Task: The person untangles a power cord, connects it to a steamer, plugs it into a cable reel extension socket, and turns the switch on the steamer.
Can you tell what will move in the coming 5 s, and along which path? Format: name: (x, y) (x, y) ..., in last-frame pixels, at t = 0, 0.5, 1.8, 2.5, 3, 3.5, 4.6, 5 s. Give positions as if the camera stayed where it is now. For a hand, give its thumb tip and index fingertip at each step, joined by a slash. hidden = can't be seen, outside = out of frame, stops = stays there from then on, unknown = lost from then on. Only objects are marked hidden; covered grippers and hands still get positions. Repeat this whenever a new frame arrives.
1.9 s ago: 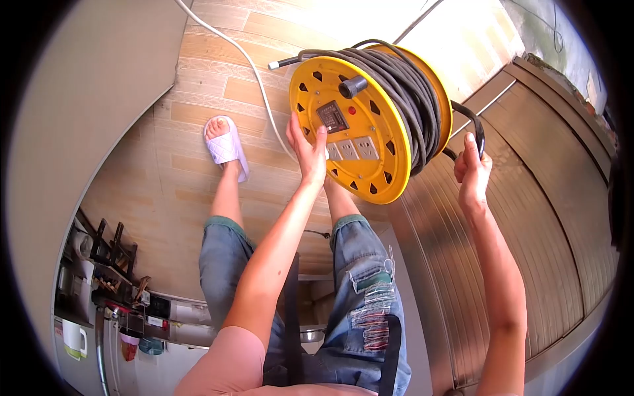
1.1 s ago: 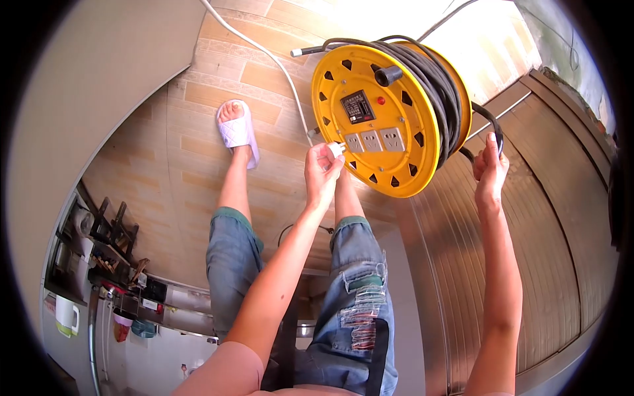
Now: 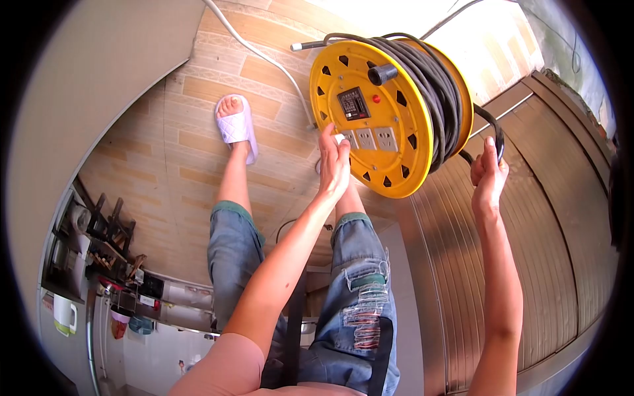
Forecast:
yellow cable reel: (392, 116) (391, 116) (378, 107) (337, 84) (341, 106) stops
white power cord with plug: (339, 140) (336, 137) (316, 151) (115, 252) (103, 378) hidden hidden outside
left hand: (343, 140)/(331, 124) (339, 130)/(320, 113) (327, 147)/(310, 140) (113, 244)/(109, 239) outside/(80, 355) unknown
right hand: (490, 136)/(491, 168) (489, 139)/(488, 168) (479, 140)/(473, 171) (416, 152)/(399, 202) (375, 193)/(352, 193) (543, 352)/(548, 343) unknown

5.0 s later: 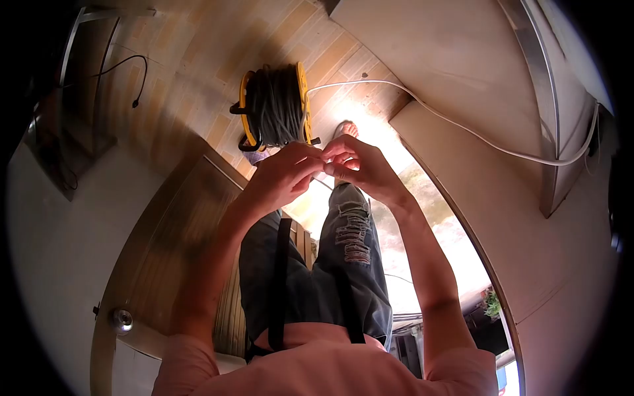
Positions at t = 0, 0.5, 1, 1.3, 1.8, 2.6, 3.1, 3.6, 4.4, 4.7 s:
yellow cable reel: (274, 107) (274, 107) (263, 110) (253, 115) (255, 116) (256, 115) (256, 114) (253, 116) (255, 115) (259, 112)
white power cord with plug: (322, 160) (331, 157) (339, 125) (302, 122) (289, 115) (281, 114) (281, 111) (274, 115) (276, 109) (295, 119)
left hand: (309, 175)/(324, 165) (308, 148)/(313, 130) (245, 116)/(247, 121) (224, 124)/(226, 128) (225, 122)/(227, 126) (226, 124)/(227, 126) (228, 122)/(230, 125) (220, 124)/(222, 127) (222, 124)/(225, 127) (232, 123)/(234, 127)
right hand: (328, 168)/(325, 158) (332, 163)/(329, 150) (339, 124)/(338, 119) (302, 124)/(300, 115) (287, 123)/(290, 111) (280, 117)/(283, 108) (282, 94)/(289, 82) (277, 95)/(283, 81) (272, 102)/(278, 109) (302, 93)/(295, 108)

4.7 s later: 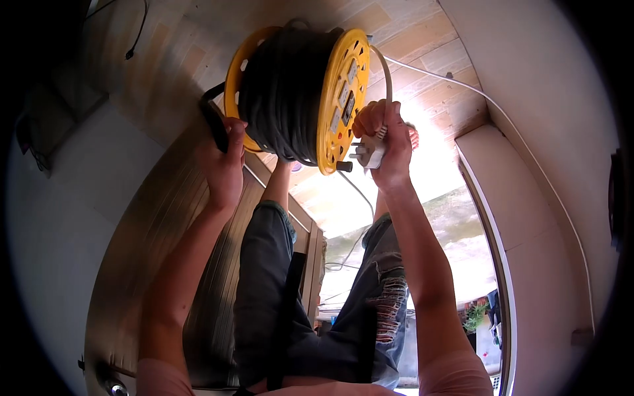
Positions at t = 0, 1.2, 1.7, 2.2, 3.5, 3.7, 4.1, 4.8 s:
yellow cable reel: (295, 97) (327, 114) stops
white power cord with plug: (371, 151) (369, 353) (336, 386) (332, 395) outside outside outside outside
left hand: (240, 125)/(244, 129) (241, 257)/(235, 246) (285, 365)/(284, 356) outside/(315, 393) outside outside outside outside
right hand: (400, 104)/(376, 126) (378, 332)/(368, 329) (326, 373)/(320, 372) (328, 381)/(323, 386) outside outside outside/(332, 395) outside

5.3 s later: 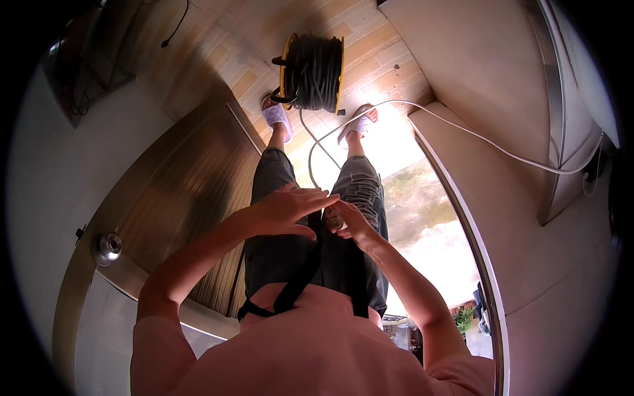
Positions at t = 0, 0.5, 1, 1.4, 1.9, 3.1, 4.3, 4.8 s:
yellow cable reel: (312, 73) (309, 70) (291, 72) (290, 71) (290, 71) (319, 71) (363, 82) (363, 82)
white power cord with plug: (334, 221) (361, 91) (317, 77) (315, 81) (310, 78) hidden hidden hidden
left hand: (313, 232)/(334, 199) (286, 67)/(281, 78) (257, 70)/(256, 79) (259, 68)/(262, 77) (257, 67)/(261, 77) (318, 69)/(313, 83) outside unknown
right hand: (336, 197)/(326, 216) (356, 89)/(364, 89) (312, 76)/(315, 71) (311, 81)/(314, 73) (316, 70)/(310, 62) (378, 170)/(376, 165) (411, 252)/(410, 243) (398, 195)/(432, 181)

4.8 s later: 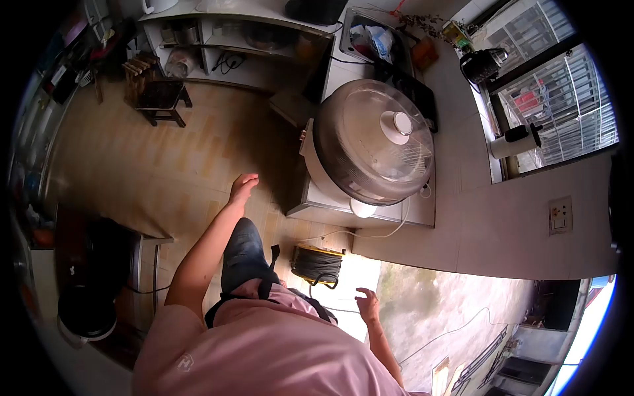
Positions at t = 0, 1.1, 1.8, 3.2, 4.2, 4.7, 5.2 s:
white electric steamer with clear lid: (369, 144) (369, 144) (359, 146) (379, 159) (378, 151) stops
left hand: (256, 180)/(256, 176) (300, 129)/(297, 129) (359, 77)/(357, 83) (390, 100)/(384, 103) (321, 130)/(319, 127) (319, 130)/(321, 124) (319, 137)/(320, 131)
right hand: (356, 299)/(359, 289) (246, 302)/(252, 302) (418, 210)/(424, 207) (378, 209)/(369, 208) (290, 254)/(286, 260) (283, 248)/(276, 254) (256, 295)/(250, 293)

